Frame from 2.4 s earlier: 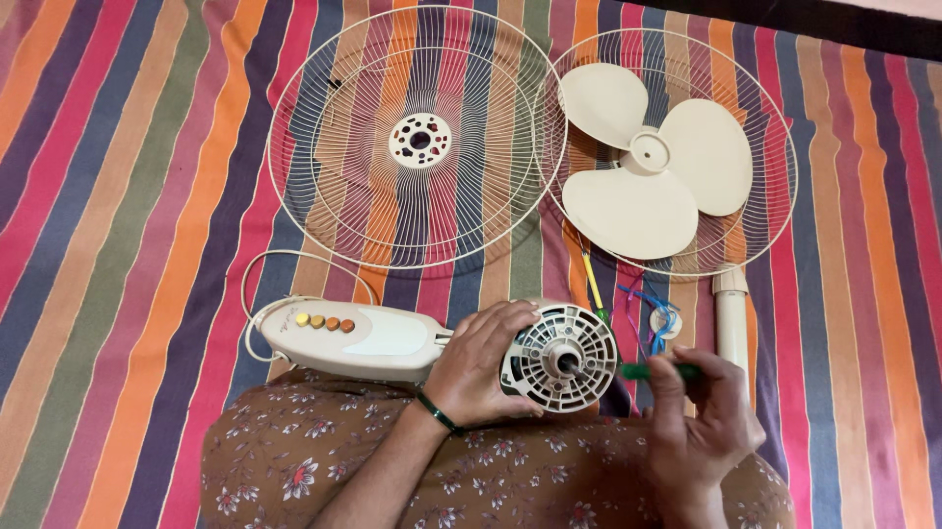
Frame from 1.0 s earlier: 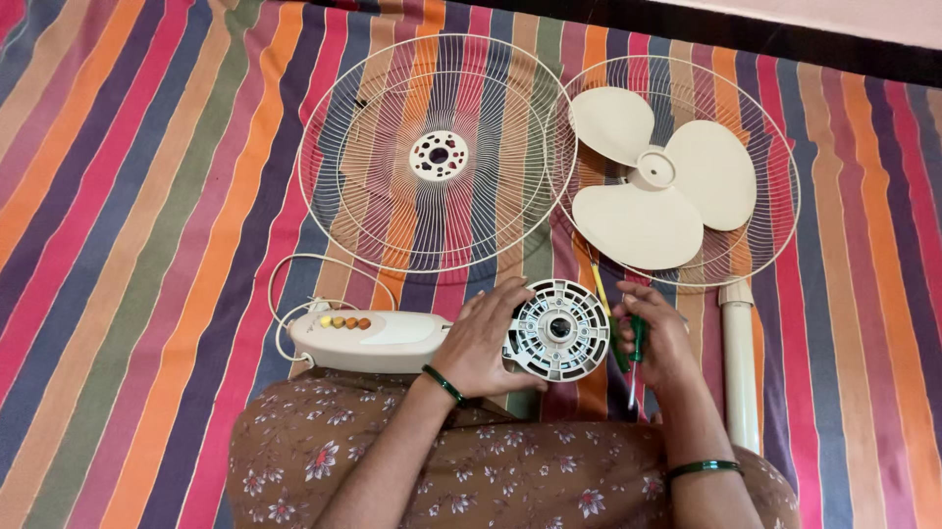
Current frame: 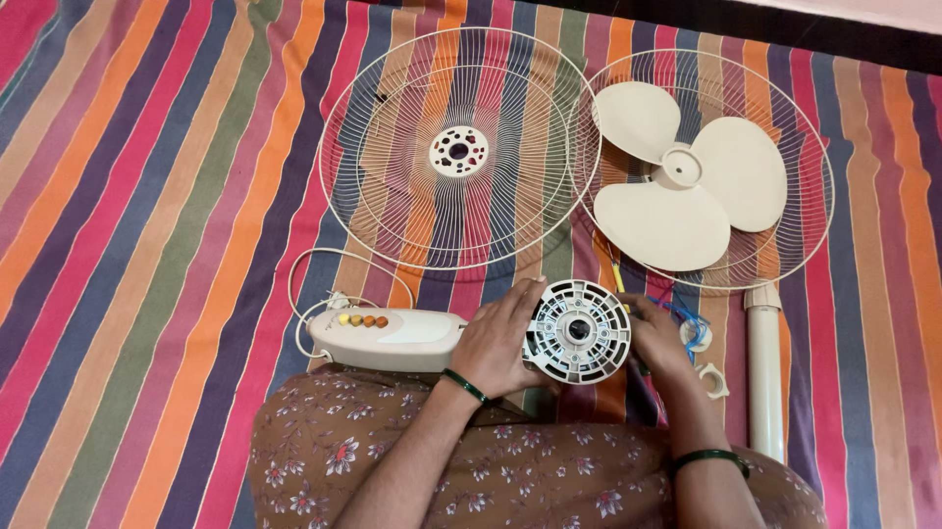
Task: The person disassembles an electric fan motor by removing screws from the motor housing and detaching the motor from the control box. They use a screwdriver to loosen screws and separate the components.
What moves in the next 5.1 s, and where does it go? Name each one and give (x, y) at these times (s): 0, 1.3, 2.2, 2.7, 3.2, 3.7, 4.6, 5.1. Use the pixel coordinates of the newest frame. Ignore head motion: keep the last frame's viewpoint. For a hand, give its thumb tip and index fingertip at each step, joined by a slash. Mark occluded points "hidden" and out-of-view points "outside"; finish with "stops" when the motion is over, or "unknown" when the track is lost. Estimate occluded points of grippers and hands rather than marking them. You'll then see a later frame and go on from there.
cream fan motor with control box: (545, 334) (545, 316) (546, 311) (545, 320) (546, 318) (546, 318) (667, 273) (653, 272)
green-handled screwdriver: hidden hidden hidden hidden hidden hidden (858, 263) (875, 239)
left hand: (557, 395)/(537, 278) (548, 373)/(532, 256) (549, 368)/(527, 254) (547, 377)/(531, 264) (550, 378)/(530, 263) (553, 375)/(530, 264) (654, 336)/(562, 219) (530, 269)/(548, 236)
right hand: (622, 323)/(612, 303) (588, 335)/(589, 335) (596, 346)/(588, 341) (589, 344)/(587, 342) (592, 343)/(589, 342) (593, 335)/(585, 326) (802, 269)/(808, 192) (845, 253)/(806, 187)

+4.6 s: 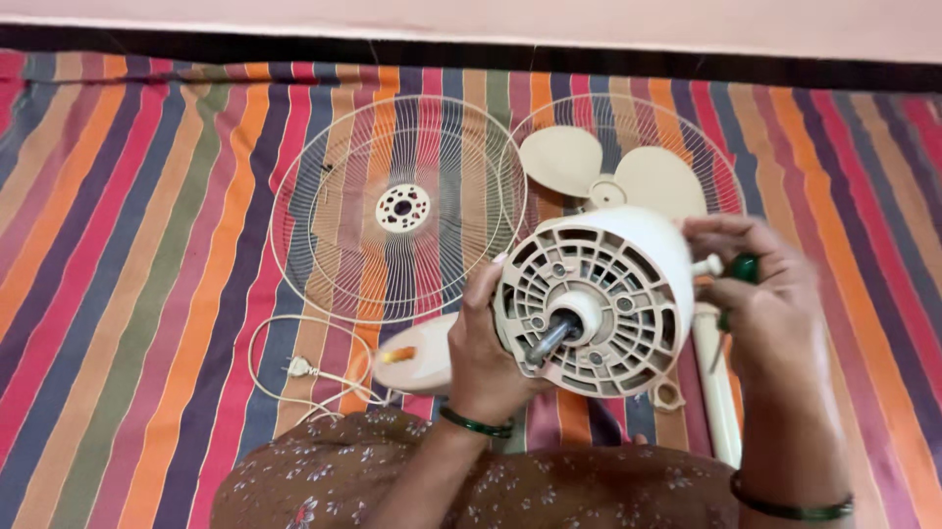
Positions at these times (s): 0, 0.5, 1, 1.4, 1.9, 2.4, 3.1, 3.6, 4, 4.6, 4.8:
cream fan motor with control box: (592, 301) (587, 301) (596, 310) (577, 308) (560, 303) (567, 301) (558, 305) (559, 307) (550, 307) stops
green-handled screwdriver: (737, 279) (738, 260) (735, 266) (717, 286) (683, 284) (646, 282) (633, 295) (634, 296) hidden hidden hidden
left hand: (588, 356)/(498, 265) (487, 309)/(502, 278) (620, 406)/(487, 286) (607, 395)/(465, 280) (602, 393)/(461, 264) (537, 365)/(474, 289) (486, 355)/(468, 342) (475, 357)/(471, 357) (460, 352)/(458, 359) (471, 349)/(463, 353) (462, 348)/(452, 345)
right hand: (700, 287)/(691, 226) (721, 272)/(682, 224) (729, 272)/(694, 228) (701, 275)/(685, 219) (614, 282)/(565, 231) (634, 280)/(574, 244) (620, 282)/(564, 254) (622, 285)/(565, 257) (607, 282)/(555, 255) stops

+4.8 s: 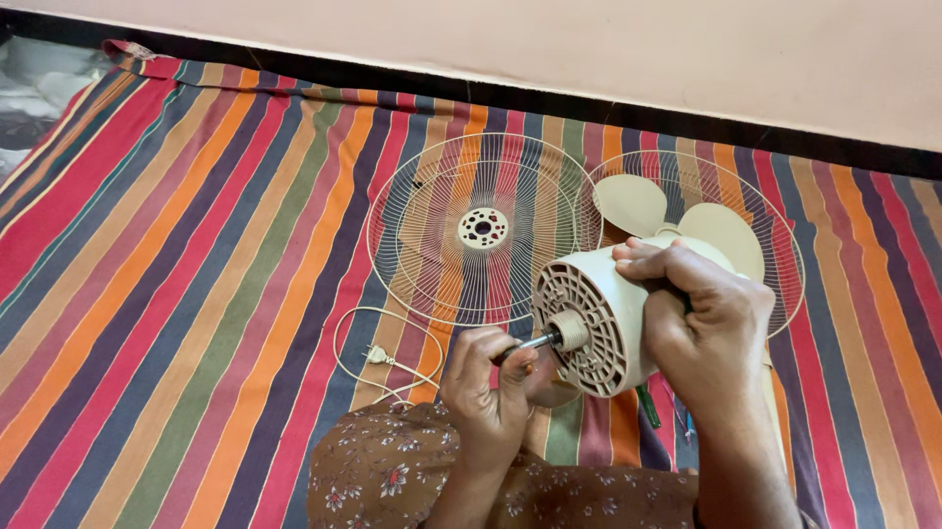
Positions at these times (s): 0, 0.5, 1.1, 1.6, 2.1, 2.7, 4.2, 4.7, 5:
left hand: (531, 348)/(517, 346) (518, 352)/(506, 340) (515, 346)/(507, 336) (517, 352)/(509, 341) (515, 347)/(502, 366) (509, 352)/(495, 344) (534, 353)/(517, 343) (533, 359)/(518, 345) (528, 360)/(519, 350)

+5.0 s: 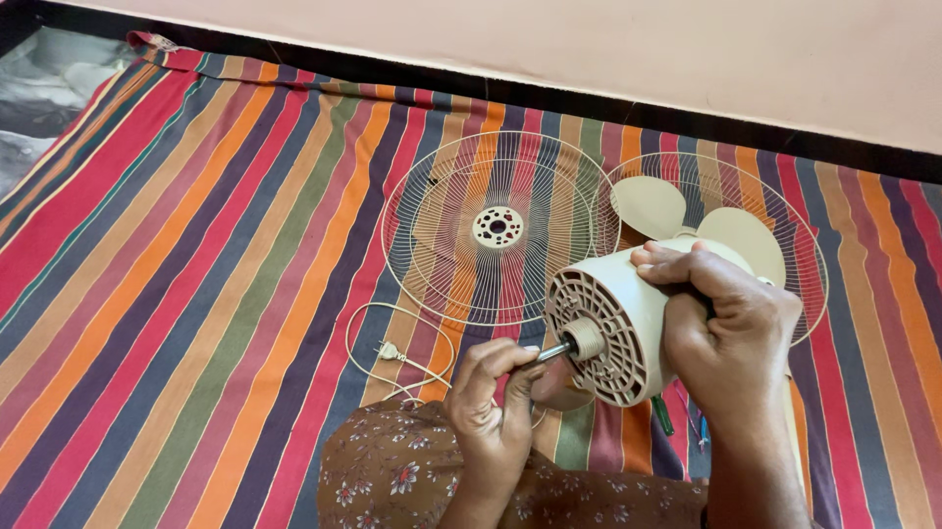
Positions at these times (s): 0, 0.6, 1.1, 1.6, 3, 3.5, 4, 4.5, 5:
left hand: (539, 364)/(529, 353) (541, 360)/(532, 346) (542, 359)/(533, 345) (539, 362)/(531, 342) (528, 355)/(507, 380) (547, 355)/(527, 348) (550, 361)/(527, 353) (549, 350)/(524, 353) (545, 349)/(510, 380)

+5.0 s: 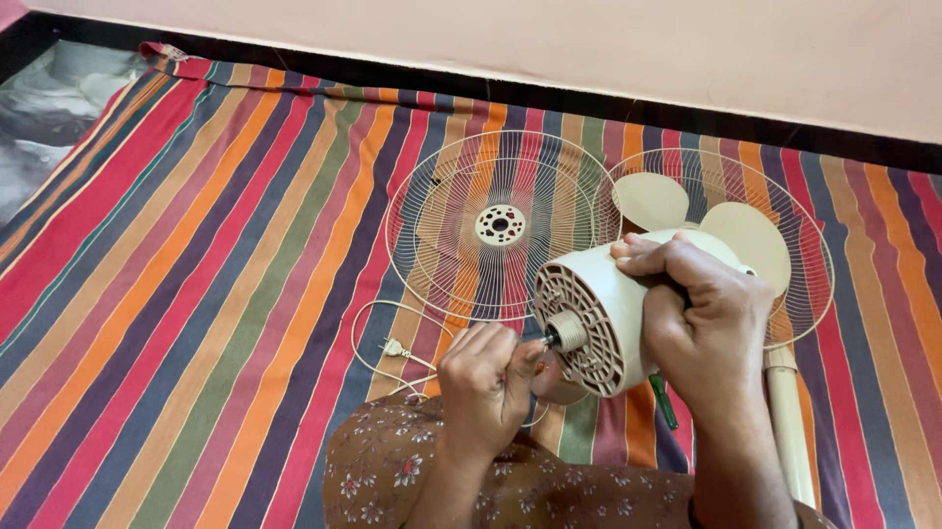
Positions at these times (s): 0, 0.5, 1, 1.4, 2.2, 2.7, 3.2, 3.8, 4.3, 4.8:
cream fan motor with control box: (615, 313) (620, 311) (639, 265) (626, 260) (628, 282) (629, 306) (634, 344) (629, 351) (634, 347) (636, 361)
green-handled screwdriver: hidden hidden (732, 348) (675, 393) (767, 351) (752, 339) (751, 389) (748, 408) (752, 397) (872, 421)
left hand: (539, 337)/(507, 370) (630, 397)/(556, 276) (642, 338)/(576, 218) (619, 330)/(562, 212) (593, 345)/(561, 221) (626, 368)/(582, 242) (631, 425)/(601, 285) (615, 433)/(602, 295) (622, 428)/(604, 291) (619, 448)/(612, 300)
right hand: (672, 291)/(630, 261) (669, 288)/(629, 261) (732, 315)/(725, 301) (687, 357)/(689, 327) (748, 324)/(737, 289) (698, 326)/(699, 306) (708, 378)/(699, 365) (679, 395)/(688, 363) (716, 403)/(702, 356) outside

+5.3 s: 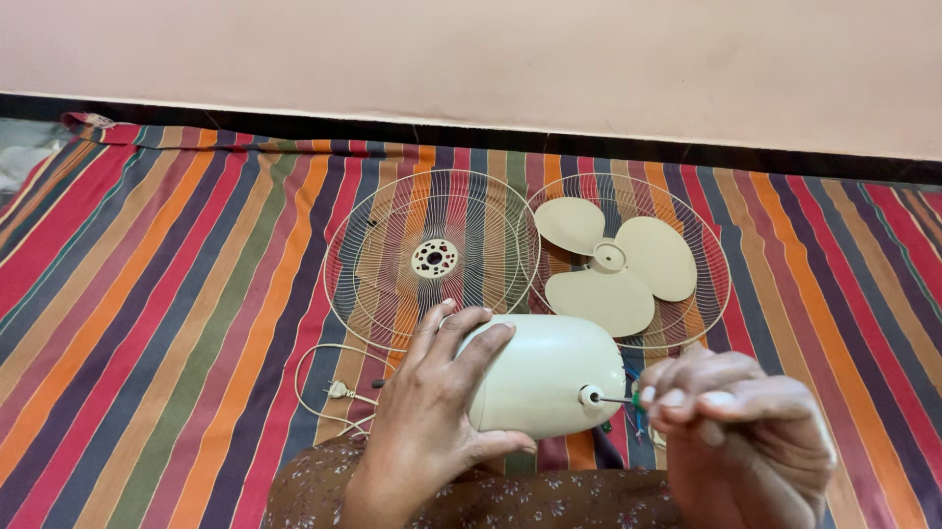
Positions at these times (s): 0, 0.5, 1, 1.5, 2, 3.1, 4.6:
cream fan motor with control box: (536, 376) (532, 375) (535, 388) (532, 394) (521, 368) (446, 389) (503, 343)
green-handled screwdriver: (637, 400) (641, 407) (695, 435) (734, 436) (724, 392) (551, 428) (584, 397)
left hand: (531, 462)/(506, 323) (531, 463)/(504, 323) (530, 476)/(506, 332) (529, 486)/(506, 341) (514, 448)/(481, 318) (377, 394)/(347, 343) (469, 353)/(432, 316)
right hand: (715, 428)/(721, 416) (629, 412)/(632, 364) (717, 440)/(726, 388) (797, 441)/(812, 415) (785, 372)/(785, 350) (521, 405)/(514, 347) (567, 359)/(558, 330)

